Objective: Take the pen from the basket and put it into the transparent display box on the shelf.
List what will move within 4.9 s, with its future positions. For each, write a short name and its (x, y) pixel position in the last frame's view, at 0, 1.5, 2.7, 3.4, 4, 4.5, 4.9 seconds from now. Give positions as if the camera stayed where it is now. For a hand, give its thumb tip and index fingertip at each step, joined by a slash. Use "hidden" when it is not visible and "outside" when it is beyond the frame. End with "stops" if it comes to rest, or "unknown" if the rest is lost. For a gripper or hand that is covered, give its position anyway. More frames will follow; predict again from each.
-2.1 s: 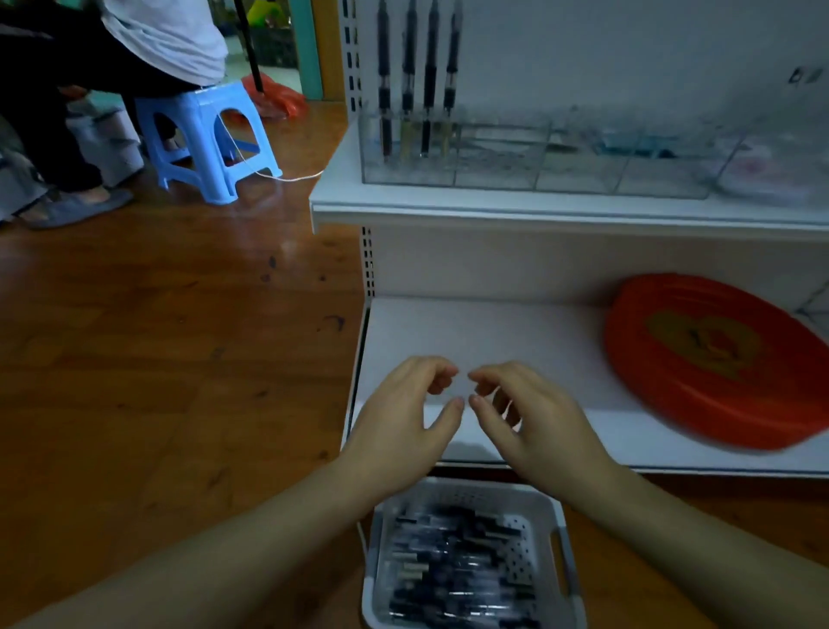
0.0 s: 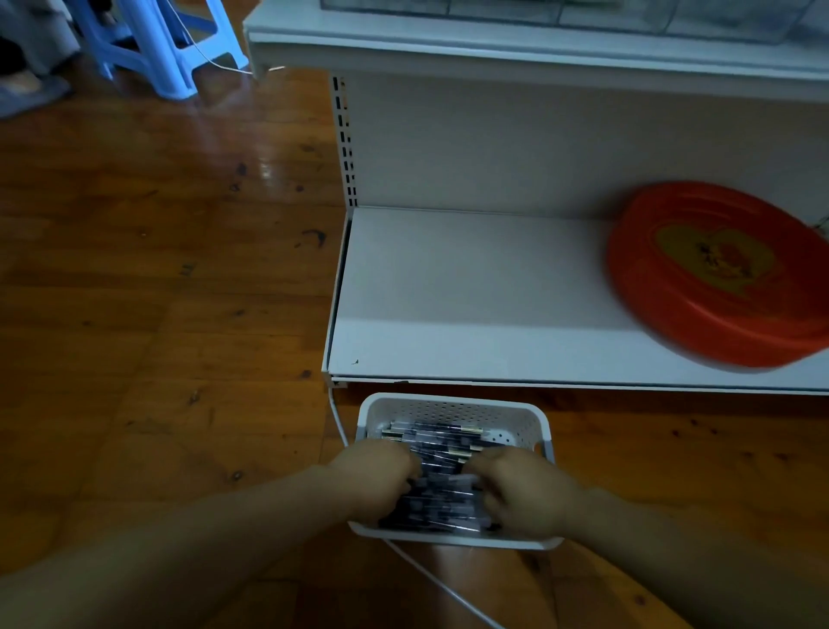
left hand: (403, 478)/(407, 474) outside outside (499, 202)/(496, 170) (454, 441)/(450, 414) (409, 502)/(410, 495) (426, 469)/(428, 472)
right hand: (485, 486)/(477, 486) outside outside (513, 201)/(518, 148) (470, 446)/(458, 405) (467, 500)/(457, 486) (474, 435)/(473, 441)

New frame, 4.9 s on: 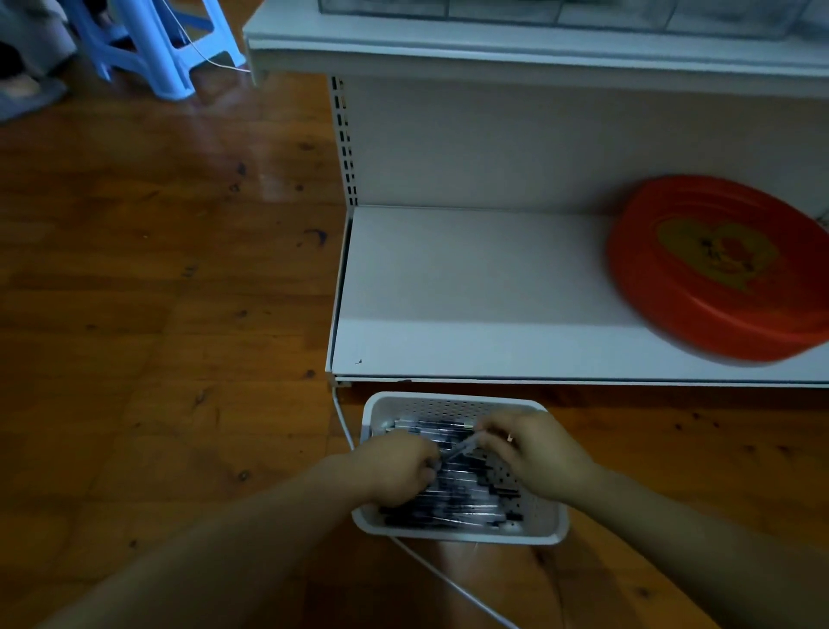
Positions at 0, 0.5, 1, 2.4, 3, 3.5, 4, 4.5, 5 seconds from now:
black gel pen with clear cap: (455, 451) (478, 367) (499, 188) outside outside outside hidden hidden hidden
left hand: (430, 467)/(432, 469) (493, 353)/(491, 363) (485, 179)/(499, 186) outside outside (460, 278)/(454, 256) (454, 462)/(451, 449) (419, 501)/(421, 496) (445, 439)/(442, 426)
right hand: (478, 433)/(476, 439) (513, 293)/(511, 277) (531, 117)/(545, 47) outside outside (487, 284)/(477, 245) (477, 458)/(467, 436) (483, 494)/(479, 490) (485, 426)/(486, 428)

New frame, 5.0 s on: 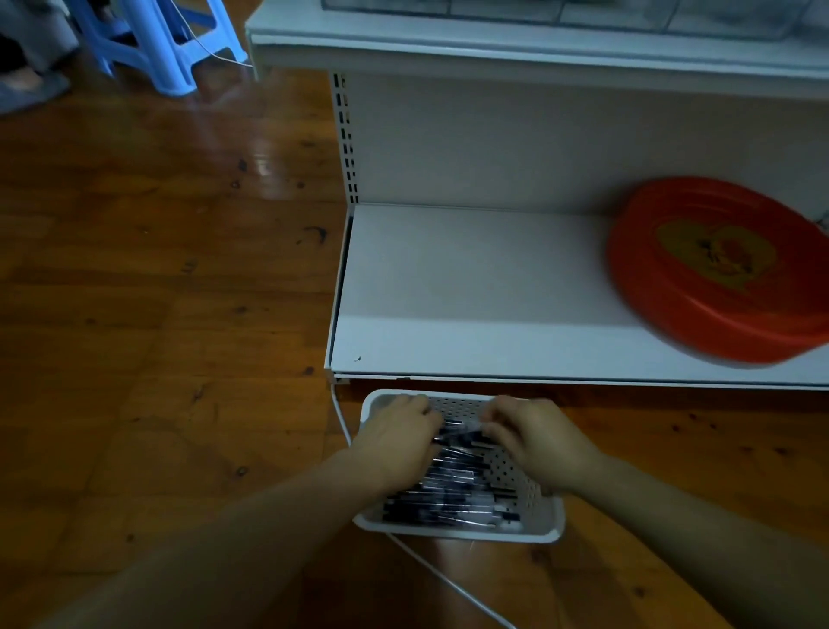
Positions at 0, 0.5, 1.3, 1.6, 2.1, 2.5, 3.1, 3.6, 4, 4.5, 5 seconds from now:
black gel pen with clear cap: (456, 429) (487, 350) (509, 44) outside outside outside outside outside hidden hidden hidden
left hand: (443, 437)/(440, 424) (490, 344)/(495, 349) (496, 26)/(517, 14) outside outside outside outside (488, 185)/(475, 151) (478, 343)/(467, 293) (431, 483)/(426, 473) (419, 496)/(418, 493)
right hand: (483, 424)/(484, 427) (525, 291)/(523, 290) outside outside outside outside outside (519, 165)/(533, 116) (482, 349)/(480, 316) (475, 504)/(474, 477) (481, 485)/(487, 498)

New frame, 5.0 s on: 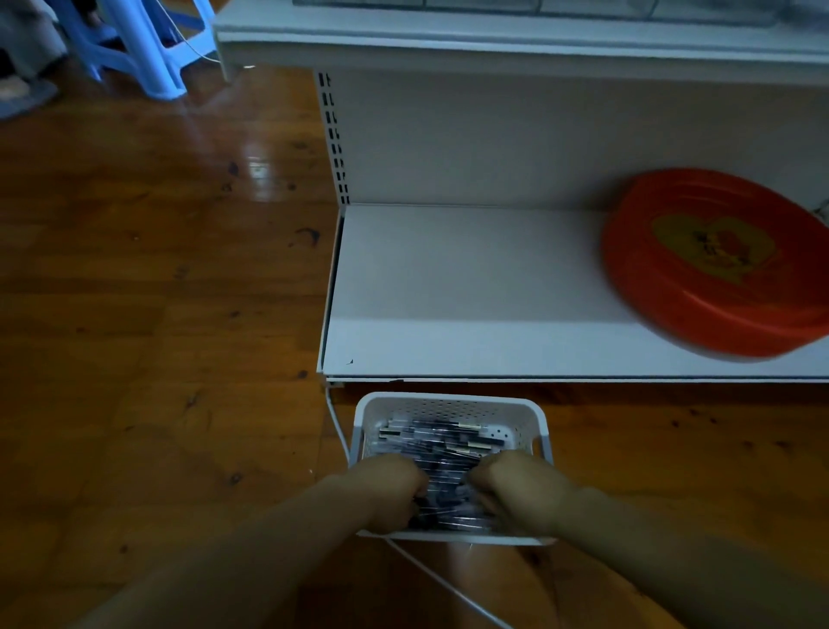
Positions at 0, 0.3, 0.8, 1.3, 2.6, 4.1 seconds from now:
black gel pen with clear cap: hidden (458, 434) (498, 280) (531, 73) outside hidden
left hand: (415, 499)/(414, 497) (451, 448)/(452, 449) (498, 300)/(497, 304) (469, 70)/(486, 98) outside (446, 420)/(439, 422)
right hand: (478, 487)/(484, 500) (484, 401)/(473, 384) (513, 244)/(527, 194) (552, 9)/outside outside (471, 434)/(464, 413)

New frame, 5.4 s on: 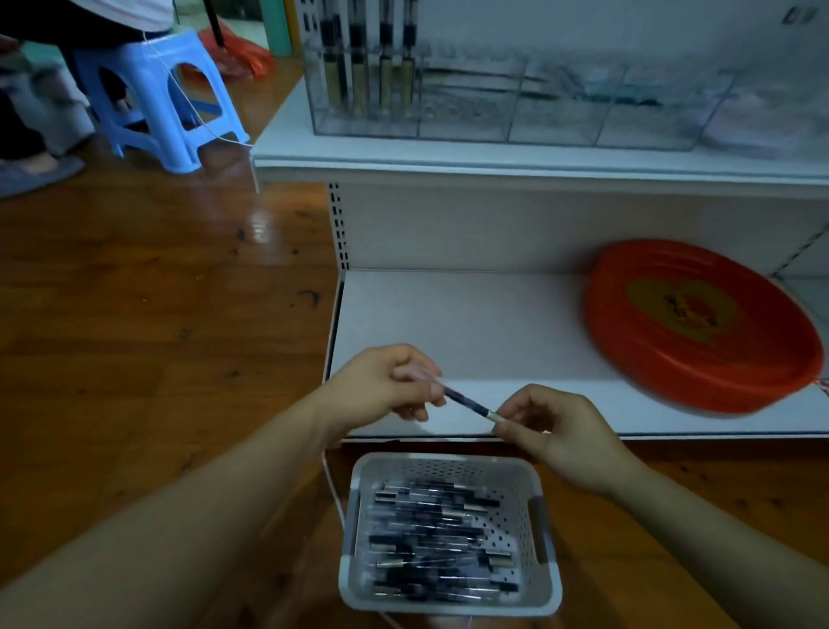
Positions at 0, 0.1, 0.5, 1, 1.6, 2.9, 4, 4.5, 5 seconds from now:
black gel pen with clear cap: (460, 398) (467, 386) (483, 322) (484, 203) outside outside hidden hidden hidden
left hand: (437, 389)/(439, 378) (442, 370)/(445, 364) (481, 294)/(500, 304) (490, 169)/(514, 169) (368, 78)/(304, 5) (412, 113)/(401, 125) (403, 529)/(412, 504) (410, 504)/(410, 503) (454, 413)/(455, 415)
right hand: (496, 428)/(499, 422) (494, 427)/(501, 419) (524, 308)/(521, 295) (507, 105)/(530, 43) outside (450, 84)/(447, 40) (458, 531)/(451, 515) (468, 507)/(470, 505) (458, 467)/(448, 468)

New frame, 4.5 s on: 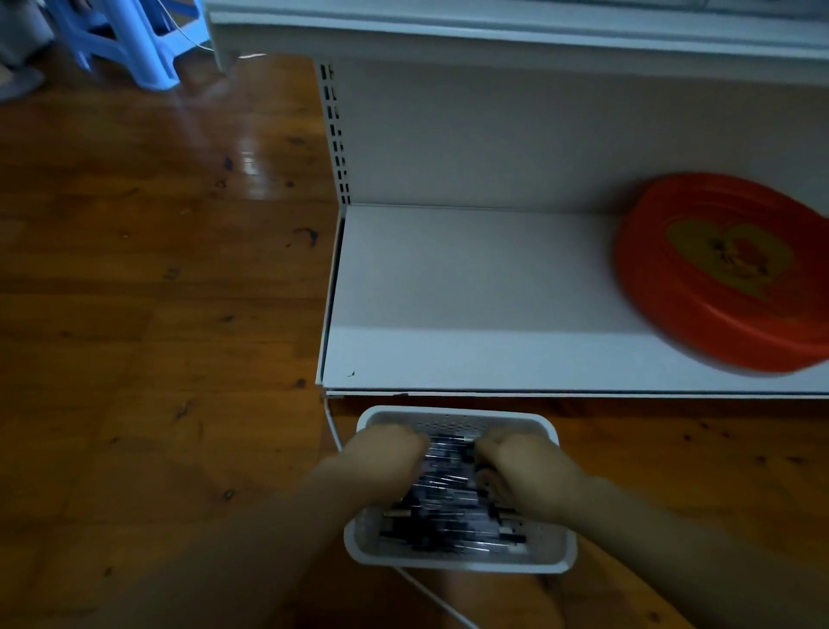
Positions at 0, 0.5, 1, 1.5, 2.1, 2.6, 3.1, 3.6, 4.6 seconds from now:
black gel pen with clear cap: hidden (469, 405) (477, 338) (521, 163) outside outside outside outside outside
left hand: (418, 458)/(417, 456) (472, 368)/(473, 370) (492, 297)/(487, 306) (539, 104)/(542, 124) outside outside outside outside (476, 123)/(469, 117)
right hand: (480, 462)/(481, 460) (475, 426)/(463, 427) (532, 279)/(528, 230) (580, 44)/outside unknown

